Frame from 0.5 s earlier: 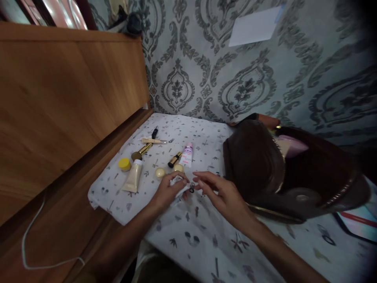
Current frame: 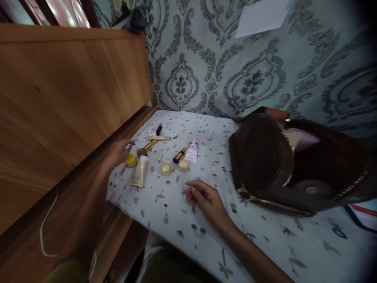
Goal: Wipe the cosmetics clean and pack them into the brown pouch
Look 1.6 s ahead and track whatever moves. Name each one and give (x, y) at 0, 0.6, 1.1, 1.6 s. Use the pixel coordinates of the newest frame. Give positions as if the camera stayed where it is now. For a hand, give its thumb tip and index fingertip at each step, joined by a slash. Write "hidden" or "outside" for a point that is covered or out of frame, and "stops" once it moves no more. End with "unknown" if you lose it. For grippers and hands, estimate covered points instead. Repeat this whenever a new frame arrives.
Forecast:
crumpled white wipe: (127, 148) (130, 152) (133, 157) (199, 184)
small yellow-lidded jar: (131, 160) (134, 158) (141, 152) (197, 176)
left hand: (133, 147)/(136, 146) (138, 161)/(138, 154) (147, 158)/(145, 148) (205, 181)/(204, 175)
right hand: (189, 185)/(185, 185) (188, 192)/(183, 191) (188, 193)/(184, 188) (201, 188)/(201, 177)

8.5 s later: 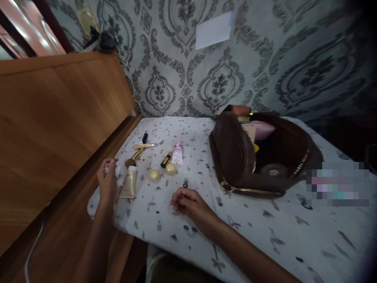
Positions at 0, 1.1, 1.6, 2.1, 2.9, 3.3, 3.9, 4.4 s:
crumpled white wipe: hidden hidden hidden (161, 187) (182, 180) (187, 191) (186, 190) (180, 187)
short black-handled makeup brush: (130, 163) hidden hidden (165, 174) (192, 177) (194, 185) (192, 184) (187, 186)
right hand: (177, 202)/(175, 202) (181, 201)/(181, 199) (187, 199)/(182, 195) (197, 185)/(182, 180) (194, 181)/(191, 175) (184, 191)/(185, 178) (187, 189)/(185, 176) (181, 194)/(179, 178)

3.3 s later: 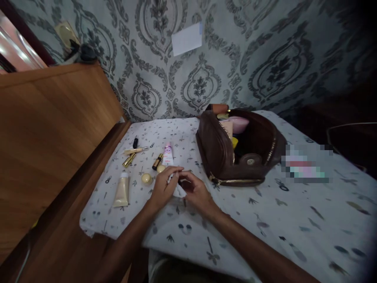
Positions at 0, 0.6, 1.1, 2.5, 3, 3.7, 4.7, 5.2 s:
short black-handled makeup brush: (183, 182) (182, 182) (178, 184) (175, 178) (177, 175) (182, 173) (176, 179) (176, 182)
left hand: (179, 173)/(186, 171) (177, 173)/(181, 171) (174, 169)/(179, 175) (170, 170)/(174, 172) (172, 170)/(176, 170) (180, 180)/(178, 164) (166, 171)/(173, 173) (173, 174)/(175, 173)
right hand: (175, 190)/(175, 177) (177, 187)/(175, 175) (173, 193)/(169, 178) (174, 188)/(177, 178) (180, 179)/(181, 169) (181, 179)/(182, 166) (179, 185)/(177, 175) (173, 198)/(174, 180)

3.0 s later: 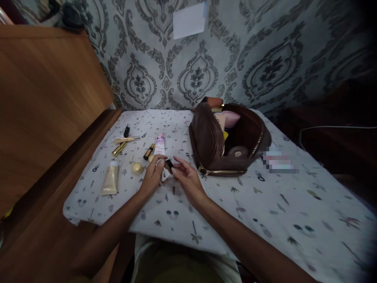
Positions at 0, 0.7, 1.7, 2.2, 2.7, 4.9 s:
crumpled white wipe: (166, 172) (172, 176) (163, 174) (166, 178) (160, 175) (169, 185)
short black-handled makeup brush: (168, 164) (173, 162) (167, 167) (168, 171) (162, 181) (192, 162)
left hand: (164, 159)/(168, 159) (171, 169)/(171, 153) (159, 160)/(165, 162) (165, 162)/(166, 162) (166, 160)/(166, 164) (179, 167)/(174, 174)
right hand: (171, 168)/(173, 158) (172, 167)/(174, 155) (171, 173)/(169, 164) (163, 186)/(166, 169) (162, 189)/(161, 169) (185, 174)/(193, 148)

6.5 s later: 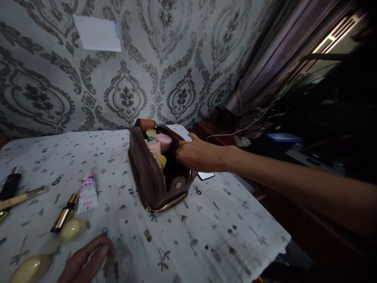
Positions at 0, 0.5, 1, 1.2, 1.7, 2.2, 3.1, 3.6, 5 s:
crumpled white wipe: hidden hidden outside (91, 278) hidden hidden (77, 275) outside outside
small round cream-colored jar: (73, 229) (73, 229) (73, 229) (73, 229) hidden hidden (115, 222) (108, 248) (99, 252)
right hand: (184, 160)/(184, 165) (187, 165)/(181, 170) (154, 202)/(156, 214) (129, 245)/(123, 261) (88, 257)/(91, 245) (92, 257)/(93, 248) (98, 251)/(104, 226) (110, 261)/(93, 259) outside/(86, 257)

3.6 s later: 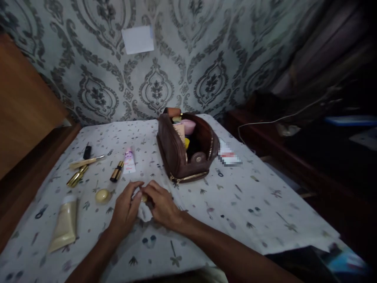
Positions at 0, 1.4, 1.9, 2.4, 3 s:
crumpled white wipe: (143, 209) (139, 208) (134, 205) (128, 203) (132, 197)
small round cream-colored jar: (145, 197) (139, 198) (133, 200) (135, 201) (142, 193)
right hand: (148, 201)/(138, 195) (139, 209)/(134, 192) (133, 212)/(132, 192) (133, 214)/(135, 191) (138, 204)/(135, 181)

